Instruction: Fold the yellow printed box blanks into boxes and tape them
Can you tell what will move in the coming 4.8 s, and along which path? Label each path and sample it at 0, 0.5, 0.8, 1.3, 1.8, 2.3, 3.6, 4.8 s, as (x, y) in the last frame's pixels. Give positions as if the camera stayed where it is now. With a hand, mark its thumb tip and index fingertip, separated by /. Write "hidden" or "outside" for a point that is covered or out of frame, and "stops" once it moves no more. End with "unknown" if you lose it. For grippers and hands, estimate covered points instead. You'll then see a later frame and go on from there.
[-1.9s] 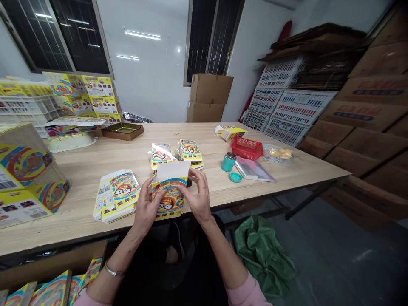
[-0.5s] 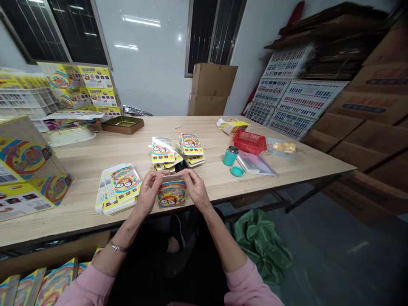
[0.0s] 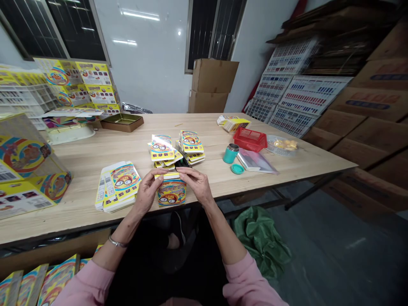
yellow printed box: (171, 190) (172, 190) (172, 191) (164, 209) (155, 220) (160, 219) (175, 193) (192, 138)
left hand: (163, 177)/(165, 173) (163, 179)/(167, 172) (165, 184)/(168, 175) (160, 187)/(158, 183) (152, 200)/(150, 196) (156, 199)/(154, 195) (172, 199)/(172, 190) (148, 170)/(143, 163)
right hand: (180, 175)/(177, 172) (181, 181)/(177, 175) (182, 181)/(177, 177) (193, 166)/(192, 166) (185, 166)/(186, 167) (189, 168)/(191, 171) (175, 195)/(181, 205) (193, 129)/(195, 133)

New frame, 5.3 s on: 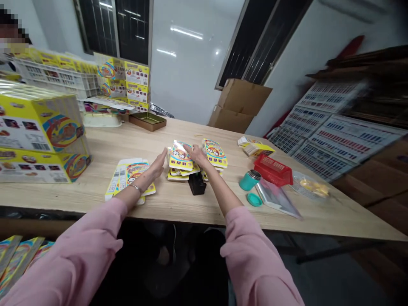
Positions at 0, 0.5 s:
left hand: (165, 148)/(167, 152) (171, 146)/(183, 155)
right hand: (184, 146)/(188, 150) (176, 147)/(176, 156)

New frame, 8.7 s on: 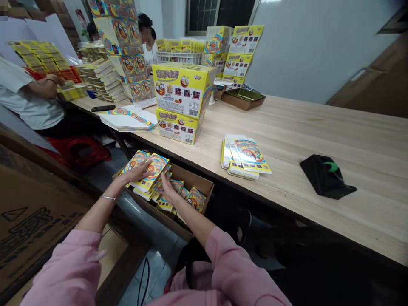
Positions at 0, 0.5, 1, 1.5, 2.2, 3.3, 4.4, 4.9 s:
stack of folded yellow boxes: (145, 173) (142, 173) (152, 172) (163, 172) stops
yellow printed box blank: (247, 153) (247, 153) (247, 153) (247, 153) (262, 174) (301, 219) (321, 237) (329, 237)

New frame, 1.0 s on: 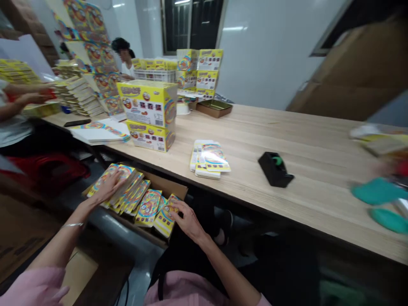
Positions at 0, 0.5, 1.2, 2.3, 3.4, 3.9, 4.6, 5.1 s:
stack of folded yellow boxes: (130, 183) (140, 181) stops
yellow printed box blank: (212, 156) (212, 156) (222, 173) (251, 208) (266, 221) (267, 220) (266, 169) (263, 176)
right hand: (172, 210)/(170, 211) (236, 176)/(238, 171) (242, 193)/(247, 184) (277, 205)/(289, 197) (310, 227)/(329, 214) (329, 221)/(317, 219) (317, 165)/(326, 155) (311, 160)/(309, 156)

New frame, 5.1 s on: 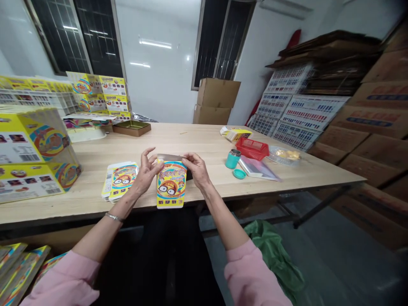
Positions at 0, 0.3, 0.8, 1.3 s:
yellow printed box blank: (171, 181) (170, 173) (167, 173) (165, 173)
left hand: (163, 163)/(158, 150) (163, 158)/(165, 153) (161, 153)/(164, 152) (160, 155)/(164, 154)
right hand: (183, 159)/(183, 157) (180, 155)/(181, 154) (175, 151)/(174, 153) (173, 156)/(172, 154)

